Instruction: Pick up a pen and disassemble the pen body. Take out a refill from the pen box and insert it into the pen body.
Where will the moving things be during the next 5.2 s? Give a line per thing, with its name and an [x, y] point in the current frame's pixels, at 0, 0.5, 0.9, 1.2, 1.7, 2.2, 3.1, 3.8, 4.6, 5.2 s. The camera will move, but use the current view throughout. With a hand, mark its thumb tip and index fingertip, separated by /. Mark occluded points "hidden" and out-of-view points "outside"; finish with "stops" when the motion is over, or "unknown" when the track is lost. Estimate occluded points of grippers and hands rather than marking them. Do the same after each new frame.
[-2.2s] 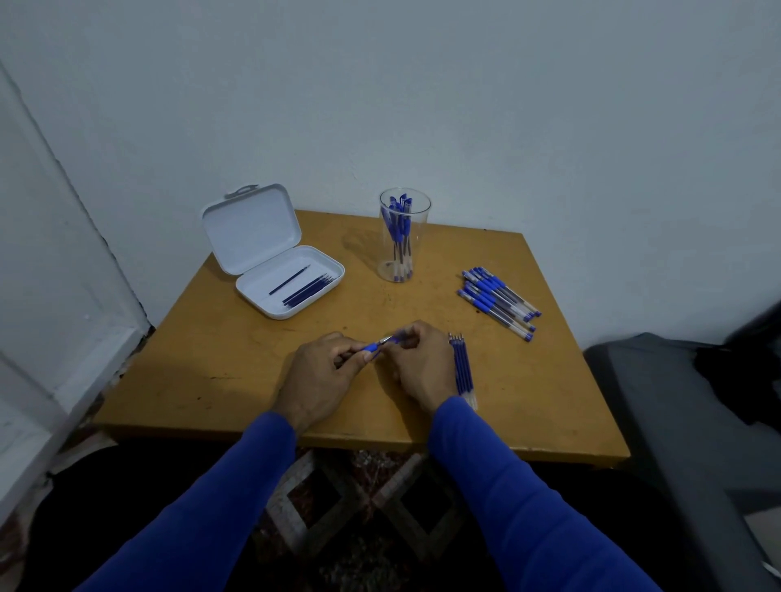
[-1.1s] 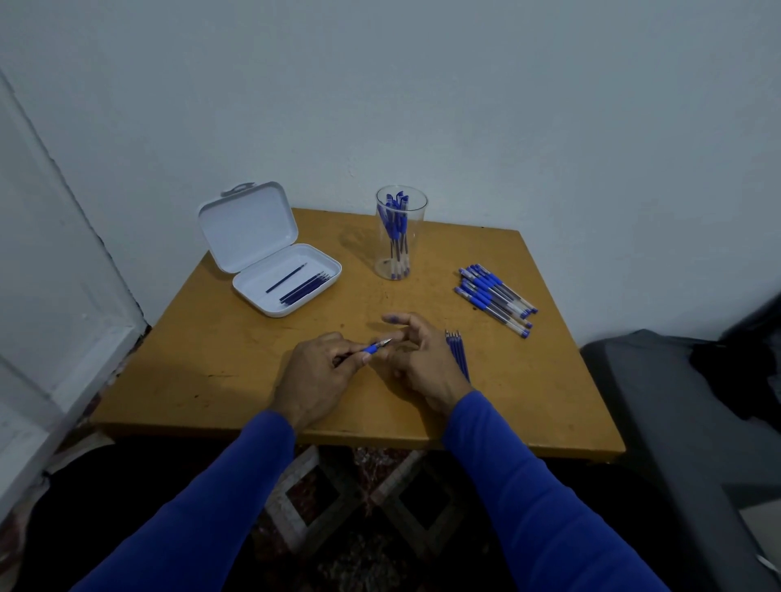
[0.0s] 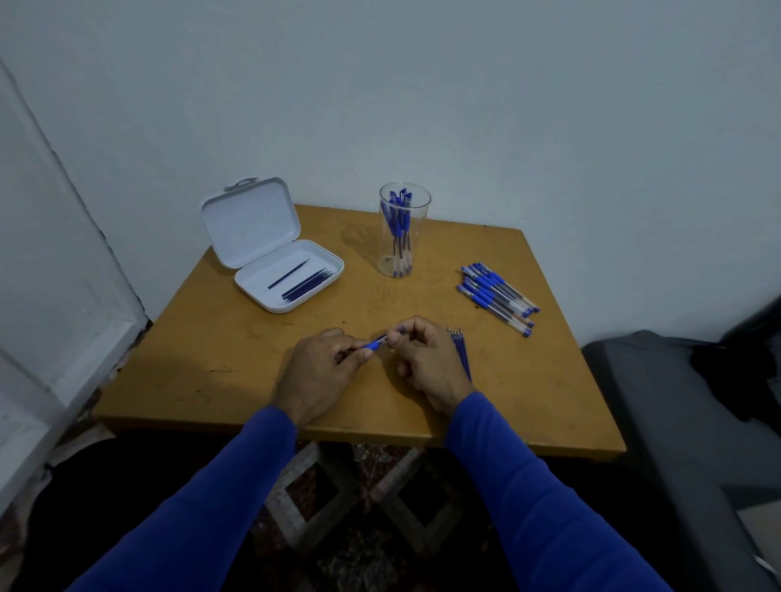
clear pen barrel with blue grip: [366, 348] [365, 345] [365, 346] [367, 343] [363, 340] [362, 340] [364, 343] [365, 342] [366, 343] [339, 318]
blue ink refill with clear end: hidden [380, 341] [381, 339] [381, 336] [386, 327] [394, 322] [476, 334] [466, 347] stops
left hand: [369, 349]/[370, 338] [366, 346]/[367, 336] [367, 346]/[368, 336] [368, 345]/[370, 332] [366, 343]/[367, 330] [366, 342]/[369, 330] [367, 343]/[365, 331] [368, 345]/[366, 331] [368, 345]/[367, 331] [344, 320]/[343, 309]
right hand: [393, 331]/[389, 338] [391, 339]/[389, 337] [393, 338]/[392, 335] [391, 333]/[385, 333] [387, 325]/[384, 324] [419, 300]/[409, 304] [468, 330]/[472, 331] [437, 348]/[472, 342] [445, 345]/[472, 340] [388, 313]/[403, 305]

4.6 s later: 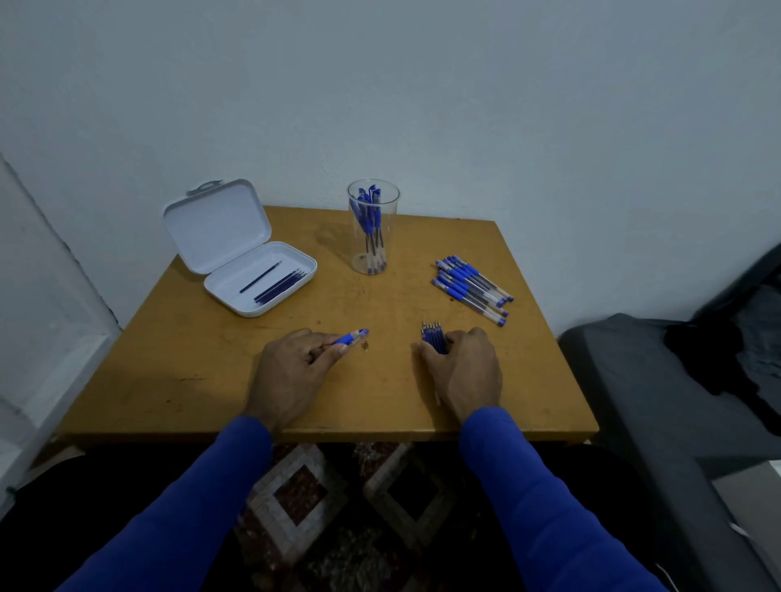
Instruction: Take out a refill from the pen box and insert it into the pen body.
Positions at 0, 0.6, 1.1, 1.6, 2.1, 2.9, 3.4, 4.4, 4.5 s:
clear pen barrel with blue grip: [339, 342] [310, 319] [217, 300] [198, 300] [199, 300] [265, 316] [324, 332] [342, 339] [343, 339]
dark blue ink refill: [260, 277] [260, 277] [260, 277] hidden hidden [298, 277] [378, 287] [378, 316] [365, 325]
left hand: [342, 344]/[340, 329] [315, 320]/[315, 309] [220, 300]/[217, 293] [202, 298]/[198, 296] [201, 298]/[198, 294] [270, 317]/[270, 308] [328, 333]/[328, 319] [347, 341]/[348, 330] [348, 342]/[349, 329]
right hand: [420, 339]/[448, 333] [361, 310]/[377, 302] [263, 275]/[252, 269] [246, 281]/[241, 284] [248, 285]/[238, 272] [299, 291]/[297, 293] [364, 290]/[359, 303] [381, 305]/[374, 321] [367, 318]/[363, 334]

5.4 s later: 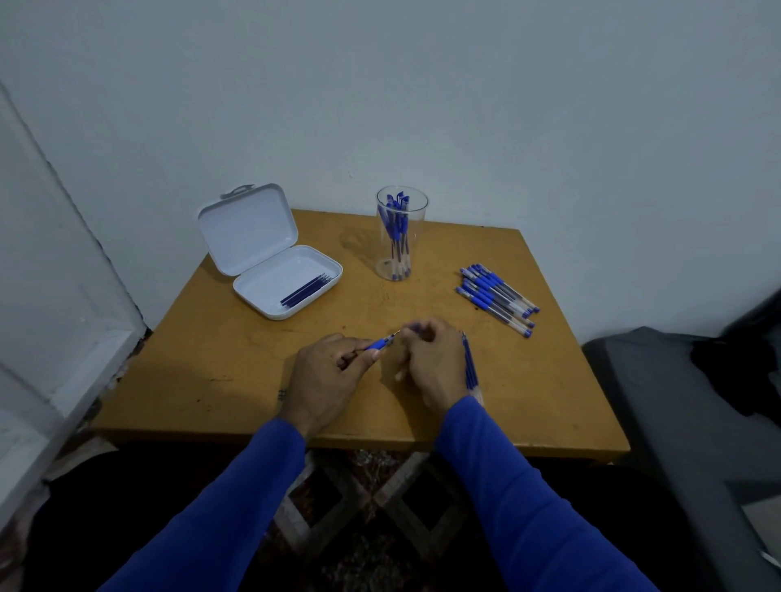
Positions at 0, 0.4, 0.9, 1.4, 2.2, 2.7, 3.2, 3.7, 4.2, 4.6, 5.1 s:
blue pen cap: [384, 340] [384, 340] [384, 340] [384, 340] [384, 340] [384, 340] [384, 340] [384, 340] [391, 335] [397, 331] [404, 325]
right hand: [409, 329]/[407, 327] [404, 328]/[397, 325] [412, 330]/[405, 326] [398, 336]/[394, 341] [392, 334]/[394, 339] [389, 341]/[399, 344] [386, 354]/[391, 343] [395, 340]/[388, 343] [401, 326]/[397, 322] [386, 336]/[389, 333] [409, 329]/[402, 320]

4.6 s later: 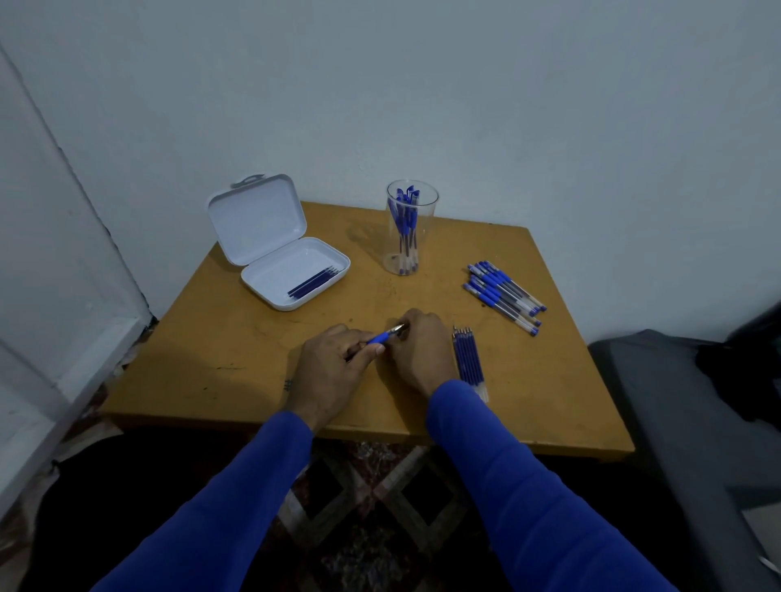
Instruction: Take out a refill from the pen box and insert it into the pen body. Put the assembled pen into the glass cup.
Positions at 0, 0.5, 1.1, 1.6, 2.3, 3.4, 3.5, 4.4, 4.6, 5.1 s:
clear pen barrel with blue grip: [372, 341] [373, 342] [374, 343] [374, 342] [375, 342] [446, 146] [438, 159] [411, 225] stops
blue pen cap: [405, 325] [411, 320] [410, 319] [402, 327] [402, 326] [468, 113] [453, 128] [411, 192] stops
clear pen barrel with blue grip: [500, 310] [500, 310] [500, 310] [500, 310] [500, 310] [500, 310] [500, 310] [500, 310] [500, 310] [487, 301]
left hand: [379, 343]/[378, 331] [380, 342]/[378, 329] [379, 344]/[377, 330] [377, 343]/[377, 330] [378, 343]/[375, 338] [409, 296]/[401, 280] [409, 296]/[401, 280] [408, 298]/[401, 282] [421, 302]/[415, 288] [451, 308]/[446, 291]
right hand: [393, 330]/[396, 327] [416, 324]/[409, 314] [421, 317]/[414, 309] [402, 327]/[405, 320] [392, 331]/[401, 319] [462, 127]/[466, 100] [451, 142]/[450, 114] [431, 185]/[426, 186] [469, 207]/[463, 208] [492, 302]/[492, 305]

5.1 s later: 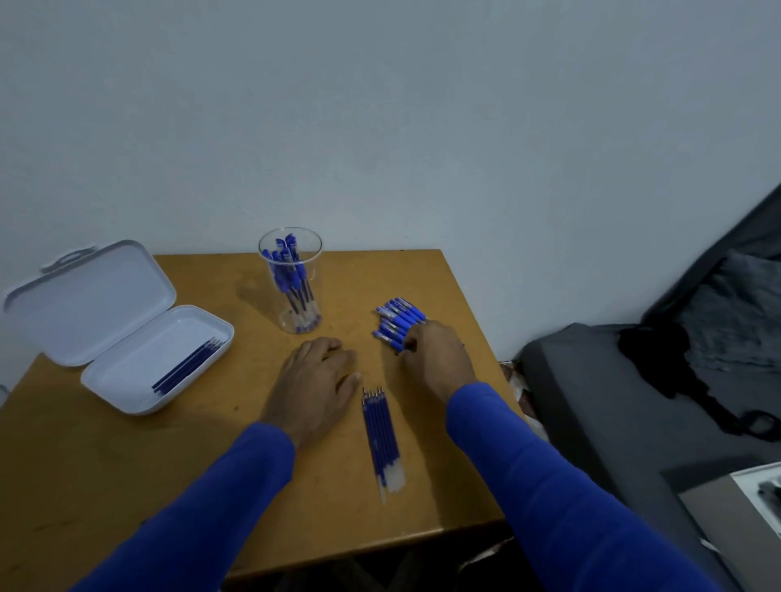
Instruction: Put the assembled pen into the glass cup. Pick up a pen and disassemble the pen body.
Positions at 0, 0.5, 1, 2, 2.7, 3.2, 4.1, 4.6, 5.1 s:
clear pen barrel with blue grip: [400, 348] [402, 349] [346, 361] [259, 448] stops
blue pen cap: [382, 337] [386, 336] [330, 329] [282, 434] [276, 439] [284, 435] [256, 479] stops
left hand: [358, 368]/[353, 346] [359, 368]/[353, 346] [320, 375]/[322, 358] [260, 449]/[263, 449] [260, 448]/[272, 443] [260, 447]/[270, 438] [261, 443]/[270, 433] [265, 447]/[269, 429] [265, 449]/[273, 434]
right hand: [406, 348]/[406, 351] [416, 346]/[413, 345] [345, 355]/[341, 350] [273, 428]/[277, 423] [282, 422]/[274, 427] [297, 408]/[288, 414] [300, 402]/[307, 400] [283, 421]/[289, 438] [289, 435]/[283, 426]

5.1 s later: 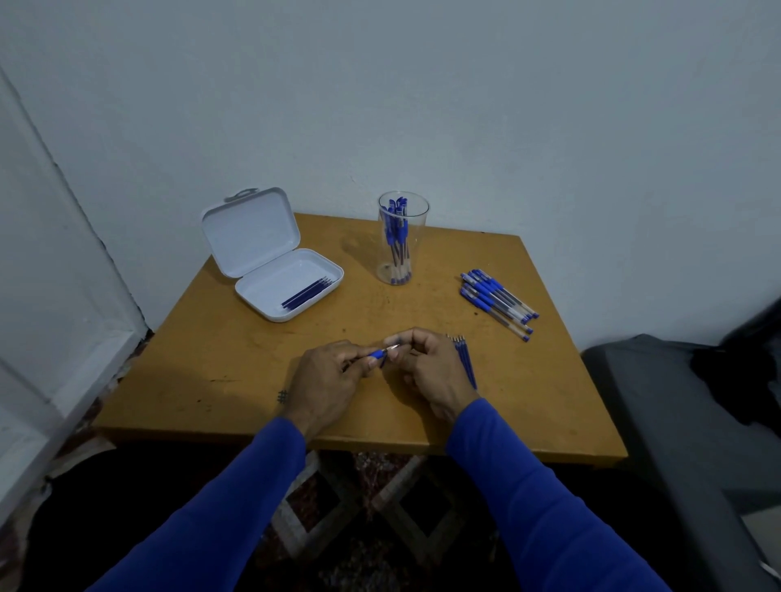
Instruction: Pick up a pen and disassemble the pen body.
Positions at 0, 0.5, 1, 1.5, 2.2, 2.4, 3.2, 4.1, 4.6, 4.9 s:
clear pen barrel with blue grip: [370, 356] [370, 356] [369, 354] [370, 356] [359, 346] [359, 345] [358, 343] [362, 350] stops
blue ink refill with clear end: hidden hidden hidden hidden [382, 332] [380, 333] [377, 330] [444, 312] [484, 353] [468, 353]
left hand: [372, 357]/[378, 349] [371, 356]/[375, 346] [371, 355]/[375, 346] [372, 356]/[375, 347] [361, 345]/[361, 334] [361, 345]/[361, 334] [360, 344]/[361, 333] [365, 347]/[366, 336] stops
right hand: [391, 351]/[387, 344] [392, 345]/[390, 336] [387, 340]/[387, 349] [398, 345]/[391, 344] [393, 325]/[394, 322] [391, 330]/[392, 325] [387, 325]/[380, 328] [448, 300]/[443, 300] [480, 350]/[481, 355] [445, 349]/[471, 362]

